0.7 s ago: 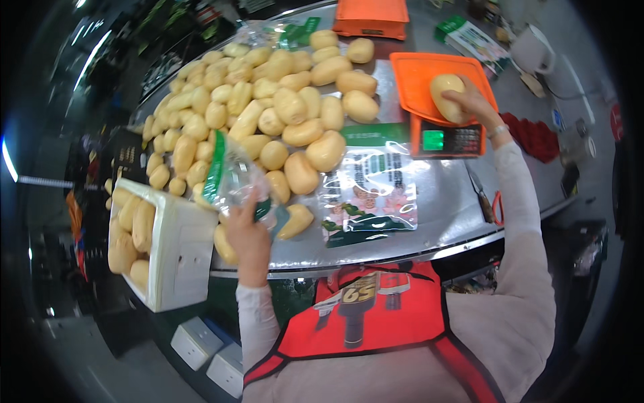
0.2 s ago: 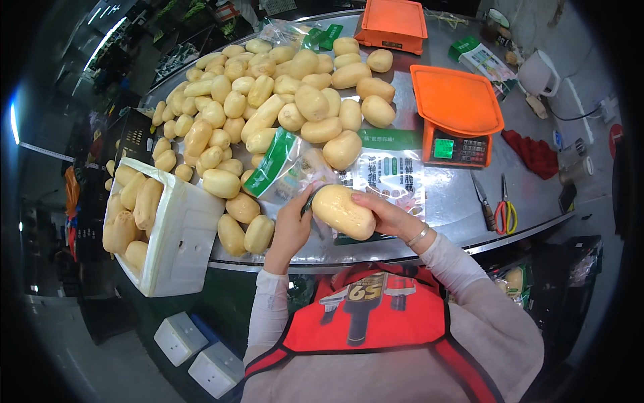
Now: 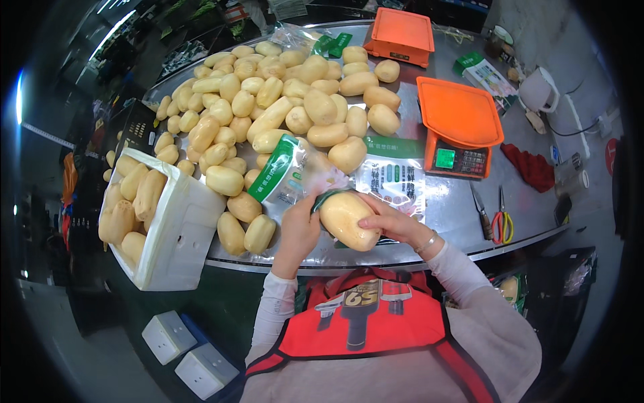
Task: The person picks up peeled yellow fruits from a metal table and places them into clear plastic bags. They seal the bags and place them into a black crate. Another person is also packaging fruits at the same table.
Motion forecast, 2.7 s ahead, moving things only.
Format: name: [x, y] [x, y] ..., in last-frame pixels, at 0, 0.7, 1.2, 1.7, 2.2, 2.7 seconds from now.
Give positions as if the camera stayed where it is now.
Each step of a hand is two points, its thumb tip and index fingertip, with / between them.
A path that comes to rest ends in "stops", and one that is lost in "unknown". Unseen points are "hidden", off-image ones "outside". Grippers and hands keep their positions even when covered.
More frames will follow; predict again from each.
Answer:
peeled yellow lotus root piece: [349, 221] [361, 205] [342, 193] [332, 191] [321, 186] [298, 190]
clear plastic bag with green header: [297, 178] [306, 144] [295, 168] [289, 162] [288, 154] [287, 180]
left hand: [319, 212]/[319, 187] [351, 213]/[351, 182] [358, 226]/[358, 199] [368, 219]/[369, 204] [357, 218]/[355, 216] [362, 235]/[362, 229]
right hand: [356, 221]/[345, 199] [366, 211]/[363, 192] [358, 213]/[355, 196] [353, 215]/[349, 204] [338, 214]/[328, 207] [313, 209]/[307, 198]

